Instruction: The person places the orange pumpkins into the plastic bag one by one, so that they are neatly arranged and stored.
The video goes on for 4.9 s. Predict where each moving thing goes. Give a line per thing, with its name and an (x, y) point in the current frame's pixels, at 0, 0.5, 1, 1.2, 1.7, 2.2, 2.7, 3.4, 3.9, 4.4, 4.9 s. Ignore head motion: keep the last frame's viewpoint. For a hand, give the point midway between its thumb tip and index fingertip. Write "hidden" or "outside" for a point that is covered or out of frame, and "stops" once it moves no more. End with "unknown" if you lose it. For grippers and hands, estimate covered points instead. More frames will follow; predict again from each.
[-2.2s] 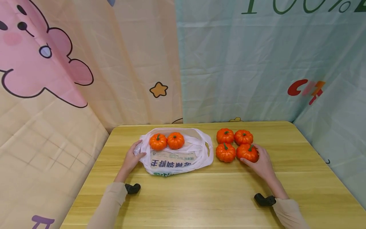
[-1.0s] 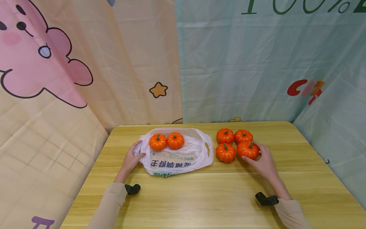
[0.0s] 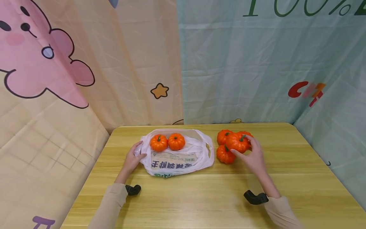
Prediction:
small orange pumpkin: (237, 142) (222, 141) (207, 142) (202, 142) (194, 143) stops
right hand: (238, 143) (222, 142) (207, 143) (201, 143) (193, 143) stops

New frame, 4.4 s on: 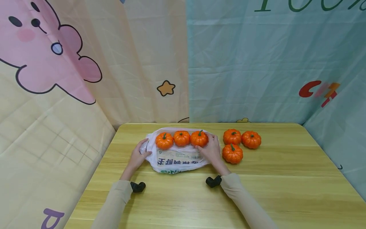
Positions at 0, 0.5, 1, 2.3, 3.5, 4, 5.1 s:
right hand: (199, 140) (200, 141) (201, 140) (226, 142) (232, 153) stops

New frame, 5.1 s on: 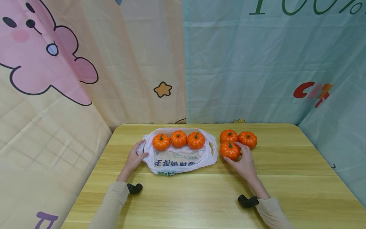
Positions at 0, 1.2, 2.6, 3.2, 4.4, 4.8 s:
small orange pumpkin: (230, 150) (208, 148) (197, 156) stops
right hand: (229, 151) (207, 150) (195, 158) (197, 158) (214, 149) (230, 144)

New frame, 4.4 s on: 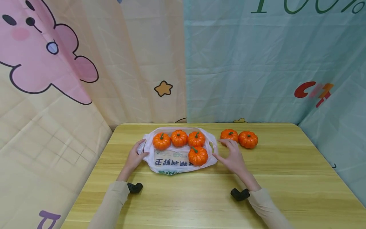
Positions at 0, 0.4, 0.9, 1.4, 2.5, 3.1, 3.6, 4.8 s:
small orange pumpkin: (248, 140) (248, 140) (248, 140) (247, 139) (249, 139) (242, 137) (233, 134) (199, 138)
right hand: (215, 149) (231, 144) (244, 138) (247, 138) (248, 139) (241, 137) (232, 135) (197, 140)

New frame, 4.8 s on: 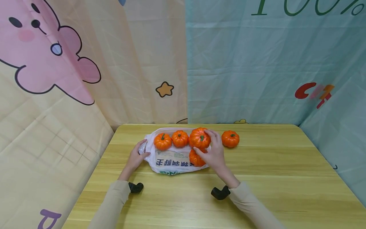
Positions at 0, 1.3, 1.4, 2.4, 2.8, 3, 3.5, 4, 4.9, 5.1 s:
small orange pumpkin: (200, 138) (181, 147) (180, 148) (179, 152) stops
right hand: (198, 140) (178, 148) (178, 149) (177, 153) (176, 154) (176, 154) (179, 151) (196, 143) (227, 140) (230, 140)

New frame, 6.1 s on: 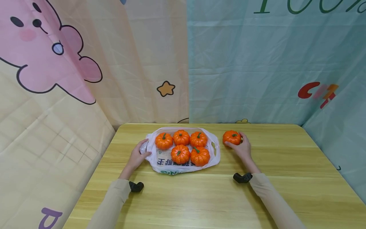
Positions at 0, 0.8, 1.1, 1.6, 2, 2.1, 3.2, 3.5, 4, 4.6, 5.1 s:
small orange pumpkin: (232, 139) (232, 139) (232, 139) (231, 140) (224, 140) (223, 140) (193, 145) (183, 145) (171, 146) (163, 150) (161, 153)
right hand: (233, 137) (232, 139) (232, 139) (230, 139) (223, 140) (222, 140) (190, 144) (181, 145) (169, 146) (161, 151) (160, 154)

